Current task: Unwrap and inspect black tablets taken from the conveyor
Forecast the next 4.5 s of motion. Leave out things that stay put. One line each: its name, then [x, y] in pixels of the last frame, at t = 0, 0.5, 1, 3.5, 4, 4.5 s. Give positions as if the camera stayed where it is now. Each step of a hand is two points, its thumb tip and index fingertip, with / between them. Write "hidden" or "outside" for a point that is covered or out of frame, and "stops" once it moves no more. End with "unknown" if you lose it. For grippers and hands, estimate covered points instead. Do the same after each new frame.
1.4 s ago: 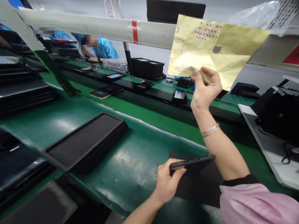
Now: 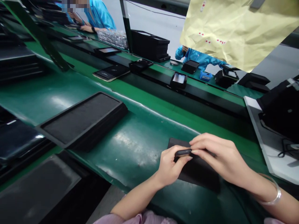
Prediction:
small black tray: [194, 169] [194, 169] [194, 169] hidden outside outside
left hand: [190, 157]/[191, 155] [189, 156]/[192, 152] [179, 155]/[176, 151] unknown
right hand: [197, 152]/[193, 155] [210, 151]/[208, 137] [216, 160]/[215, 157] [176, 146]/[172, 144] stops

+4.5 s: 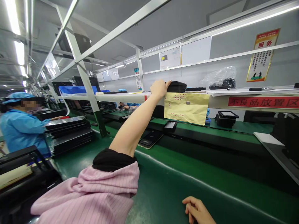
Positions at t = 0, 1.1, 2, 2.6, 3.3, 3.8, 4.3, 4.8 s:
small black tray: [175, 84] [170, 75] hidden hidden hidden hidden hidden hidden
black tablet: [150, 138] [156, 138] outside outside outside outside outside outside
small black tray: [150, 139] [156, 139] outside outside outside stops
left hand: [171, 81]/[164, 88] [157, 148]/[155, 146] outside outside/[176, 212] [169, 204]/[166, 201] [168, 206]/[168, 203] [168, 205]/[171, 203] outside/[161, 218]
right hand: [184, 202]/[182, 205] [188, 198]/[186, 203] [210, 218]/[204, 205] [194, 218]/[198, 211] outside [175, 206]/[173, 200] [174, 205]/[173, 203] [174, 205]/[172, 204]

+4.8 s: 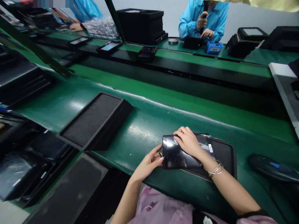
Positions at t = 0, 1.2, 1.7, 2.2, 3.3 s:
black tablet: [188, 151] [188, 151] [220, 156] [239, 178] [250, 207]
left hand: [164, 156]/[164, 145] [170, 157]/[167, 159] [186, 159]/[185, 159] [226, 198]/[227, 193] outside
right hand: [175, 137]/[173, 136] [178, 136]/[175, 134] [243, 146]/[240, 139] unknown

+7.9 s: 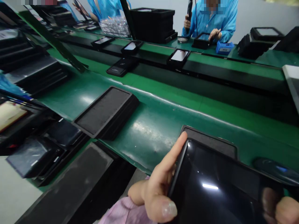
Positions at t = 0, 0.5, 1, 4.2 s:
black tablet: [227, 190] [217, 180] [200, 149] hidden
large black foam tray: [103, 111] [103, 111] [103, 111] [89, 107]
left hand: [179, 208]/[183, 140] [185, 174]/[186, 133] [187, 142]/[185, 136] [93, 122]/[89, 120]

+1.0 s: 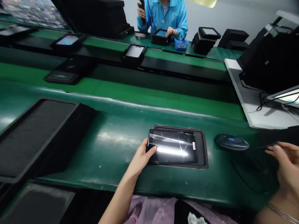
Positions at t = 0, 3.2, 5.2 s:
large black foam tray: [33, 137] outside hidden
left hand: [158, 145]/[156, 139] [1, 163]/outside unknown

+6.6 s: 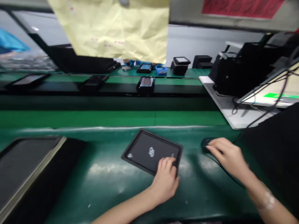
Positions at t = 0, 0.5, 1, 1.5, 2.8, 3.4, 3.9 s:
black tablet: [152, 152] [172, 166] [168, 170] [153, 166] [155, 165] [154, 165] [151, 166]
small black tray: [152, 153] [170, 167] [167, 167] [171, 169] stops
left hand: [176, 179]/[176, 170] [164, 193]/[148, 162] [163, 190]/[139, 164] [136, 162]/[133, 160] [127, 167]/[128, 163] [136, 180]/[138, 176] [133, 181]/[134, 177]
right hand: [209, 148]/[210, 151] [168, 160]/[168, 151] [168, 162]/[166, 158] [154, 184]/[155, 186] [141, 157]/[138, 157] [141, 156]/[138, 157] [158, 142]/[155, 135]

